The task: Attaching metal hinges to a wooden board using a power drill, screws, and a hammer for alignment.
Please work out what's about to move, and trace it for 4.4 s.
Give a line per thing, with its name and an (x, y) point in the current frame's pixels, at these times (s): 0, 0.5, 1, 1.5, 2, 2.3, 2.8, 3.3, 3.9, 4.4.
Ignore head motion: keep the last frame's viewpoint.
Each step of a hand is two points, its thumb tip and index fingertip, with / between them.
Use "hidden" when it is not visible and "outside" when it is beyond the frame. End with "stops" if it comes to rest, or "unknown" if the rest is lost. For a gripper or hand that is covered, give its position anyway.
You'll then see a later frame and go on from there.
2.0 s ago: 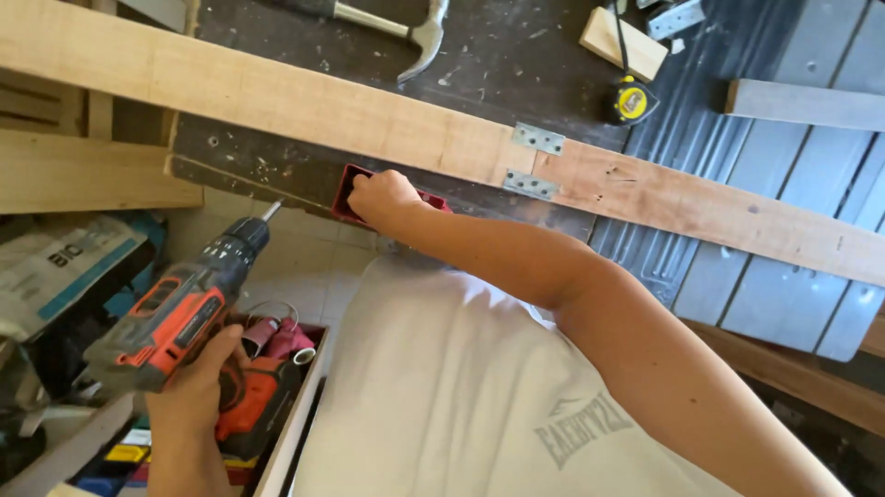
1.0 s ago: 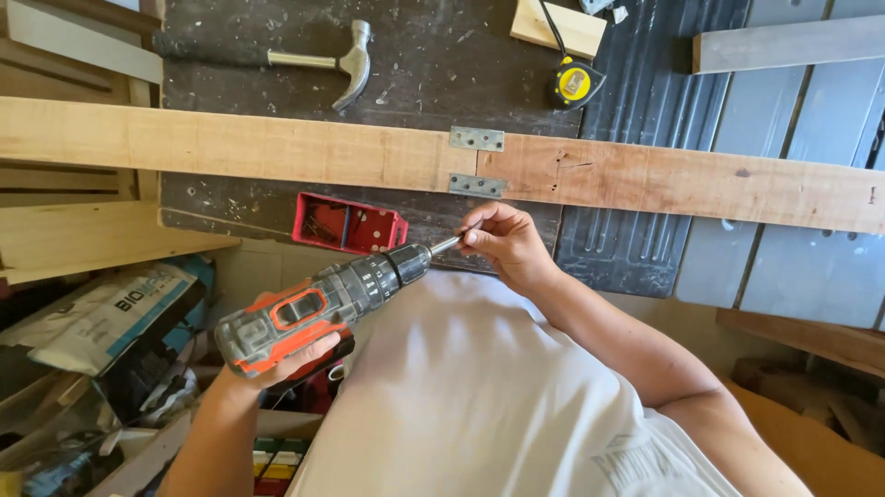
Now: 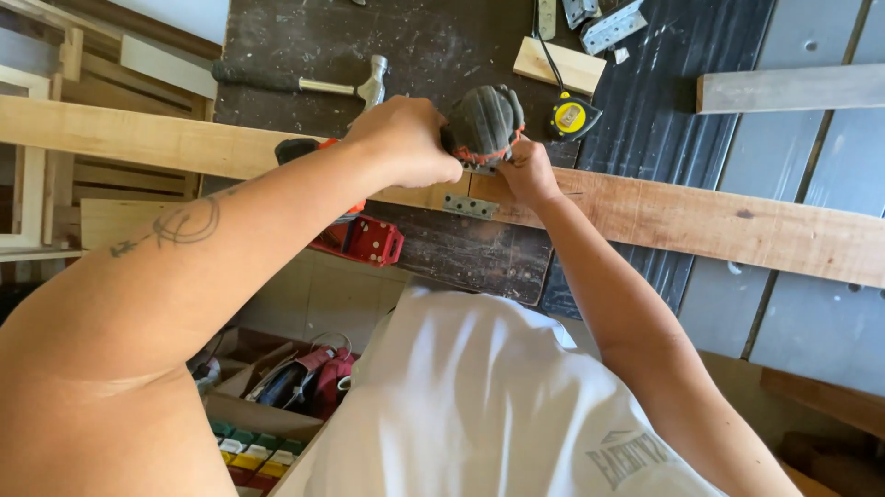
orange and grey cordless drill: (478, 127) (479, 122) (480, 123) (478, 125) (479, 126) (478, 124) (481, 128) (479, 129) (479, 130) (288, 171)
left hand: (461, 178)/(436, 162) (454, 168)/(435, 164) (438, 168)/(434, 167) (430, 170)/(433, 170) (439, 172)/(439, 170) (434, 169)/(436, 170) (444, 172)/(441, 169) (447, 172)/(443, 172) (446, 174)/(443, 171) (305, 210)/(302, 218)
right hand: (497, 162)/(506, 166) (494, 157)/(502, 163) (548, 107)/(495, 75) (471, 127)/(463, 96) (474, 129)/(464, 101) (473, 128)/(463, 100) (476, 129)/(467, 104) (475, 131)/(465, 108) (477, 136)/(468, 111) (492, 179)/(495, 159)

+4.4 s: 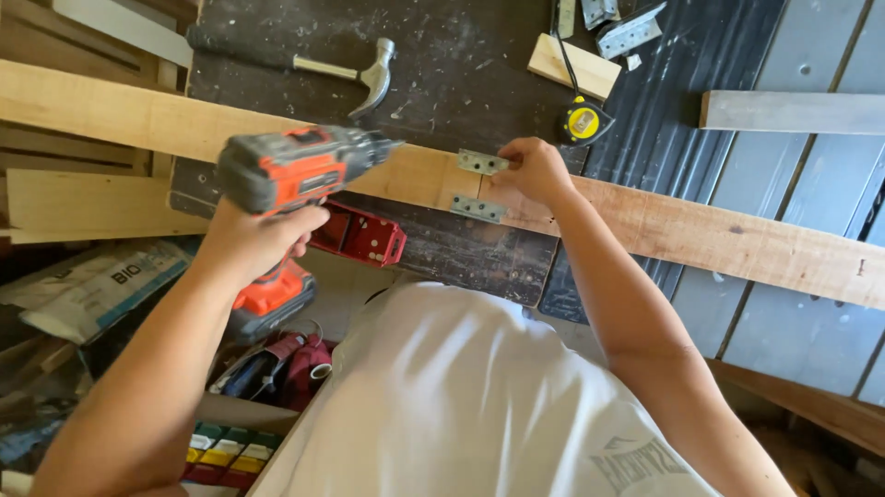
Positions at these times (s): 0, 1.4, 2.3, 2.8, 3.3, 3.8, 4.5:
orange and grey cordless drill: (297, 168) (170, 316) (218, 293) (279, 290) (303, 293) (388, 170) (463, 117)
small dark screw: hidden hidden (477, 171) (493, 159) (485, 158) hidden hidden
left hand: (316, 212)/(312, 221) (206, 335)/(205, 335) (248, 312)/(241, 346) (310, 322)/(297, 347) (327, 330)/(315, 355) (386, 226)/(364, 227) (452, 179)/(421, 163)
right hand: (496, 177)/(499, 157) (345, 238)/(337, 236) (458, 181)/(455, 165) (473, 157)/(469, 155) (470, 155)/(469, 155) (465, 157)/(467, 157) (461, 160)/(465, 159)

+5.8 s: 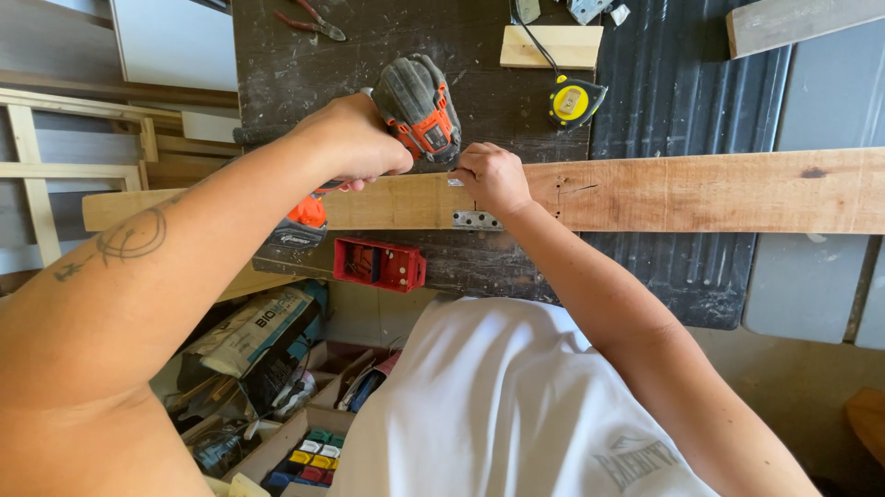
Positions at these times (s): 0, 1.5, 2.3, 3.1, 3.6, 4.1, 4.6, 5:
orange and grey cordless drill: (416, 113) (441, 112) (436, 113) (438, 124) (399, 145) (258, 251) (208, 263) (204, 235)
left hand: (390, 168)/(387, 168) (408, 159)/(398, 167) (408, 159)/(401, 167) (413, 171)/(407, 178) (385, 204)/(378, 199) (299, 287)/(289, 308) (231, 271)/(241, 256) (223, 245)/(244, 225)
right hand: (453, 174)/(462, 175) (480, 239)/(479, 171) (476, 239)/(479, 168) (477, 238)/(479, 168) (521, 193)/(519, 139) (545, 239)/(542, 160) (534, 236)/(543, 169) (536, 227)/(545, 183)

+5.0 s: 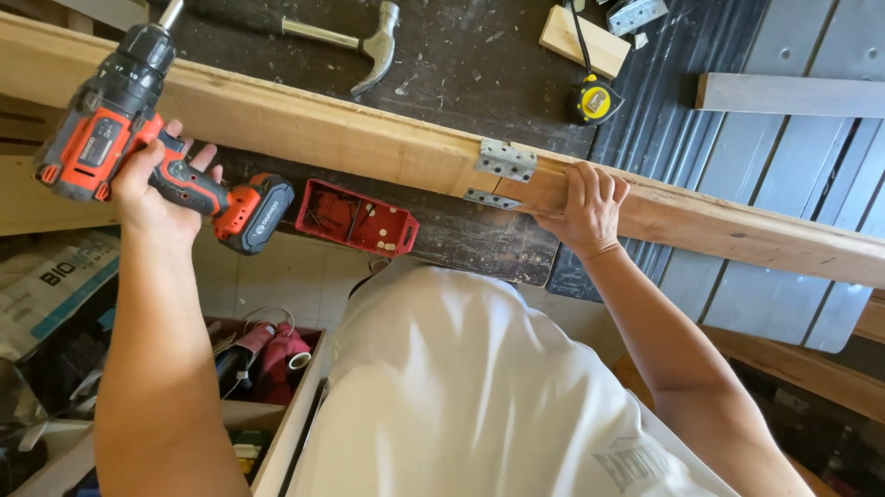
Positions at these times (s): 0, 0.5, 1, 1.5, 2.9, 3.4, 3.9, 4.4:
orange and grey cordless drill: (111, 127) (121, 120) (123, 123) (111, 135) (117, 341) (112, 331) (276, 307) (400, 288)
long wooden board with metal hinge plates: (501, 177) (503, 182) (500, 191) (497, 192) (498, 199) stops
left hand: (157, 151)/(174, 128) (166, 150)/(170, 131) (167, 151)/(170, 132) (155, 159)/(173, 145) (165, 355)/(177, 325) (165, 350)/(176, 311) (313, 326)/(315, 311) (430, 319)/(419, 296)
right hand: (535, 208)/(570, 168) (535, 211)/(560, 201) (517, 216)/(516, 197) (504, 213)/(525, 184) (347, 214)/(340, 214) (328, 225)/(314, 210) (486, 231)/(478, 222) (552, 237)/(556, 221)

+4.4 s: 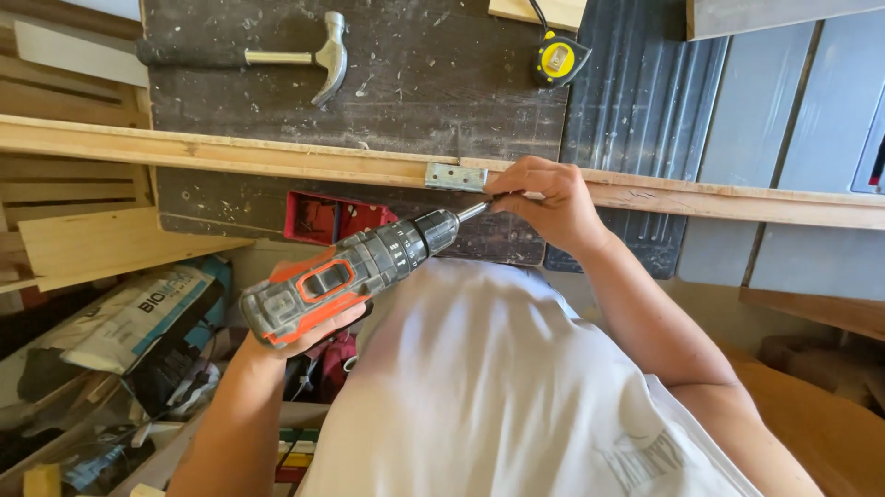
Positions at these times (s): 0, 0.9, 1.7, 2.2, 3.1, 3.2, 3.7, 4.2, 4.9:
orange and grey cordless drill: (343, 273) (411, 174) (475, 143) (493, 148) (501, 151) (499, 150) (495, 153) (506, 152) (582, 165)
left hand: (376, 301)/(365, 280) (415, 231)/(382, 208) (458, 196)/(413, 187) (451, 196)/(432, 186) (458, 196)/(438, 187) (456, 195)/(436, 186) (455, 192)/(441, 186) (463, 189)/(443, 185) (520, 194)/(499, 175)
right hand: (489, 204)/(486, 187) (476, 173)/(469, 167) (487, 167)/(481, 161) (522, 205)/(508, 96) (533, 204)/(517, 100) (532, 202)/(514, 98) (529, 202)/(510, 102) (544, 202)/(526, 106) (637, 210)/(592, 137)

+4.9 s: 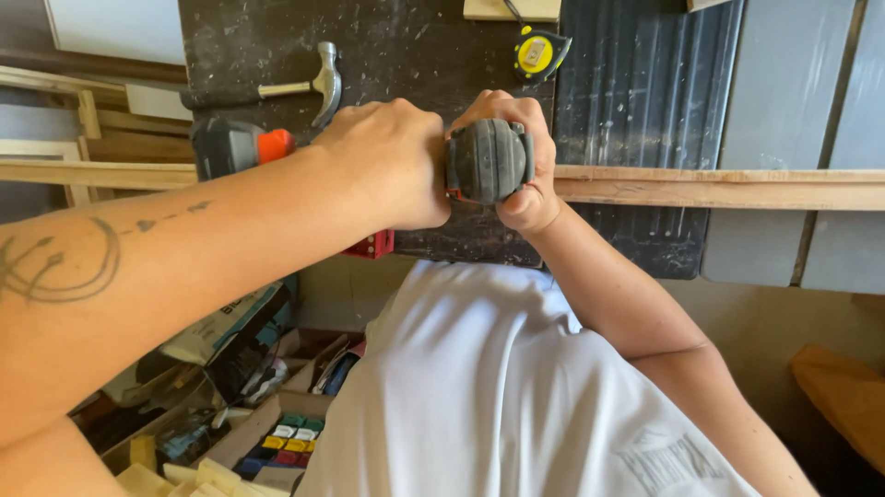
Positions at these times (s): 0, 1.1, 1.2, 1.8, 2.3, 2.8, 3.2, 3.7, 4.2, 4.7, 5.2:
orange and grey cordless drill: (484, 162) (472, 156) (470, 161) (269, 218) (169, 355) (184, 367) (179, 341) (218, 306) (255, 283) (318, 229) (317, 224)
small dark screw: hidden hidden hidden hidden hidden hidden hidden (434, 175) (422, 186) (417, 188) (412, 187)
left hand: (432, 195)/(423, 177) (450, 203)/(420, 180) (447, 207)/(418, 187) (273, 260)/(263, 256) (206, 359)/(210, 385) (223, 374)/(228, 381) (216, 345)/(216, 371) (251, 315)/(254, 339) (267, 312)/(255, 305) (319, 256)/(295, 265) (313, 256)/(288, 260)
right hand: (515, 204)/(485, 132) (507, 202)/(465, 122) (502, 208)/(463, 127) (473, 134)/(470, 146) (345, 229)/(336, 236) (343, 221)/(328, 215) (336, 216)/(329, 199) (422, 170)/(406, 173) (413, 186)/(417, 182) (414, 187)/(412, 182) (409, 188)/(408, 183)

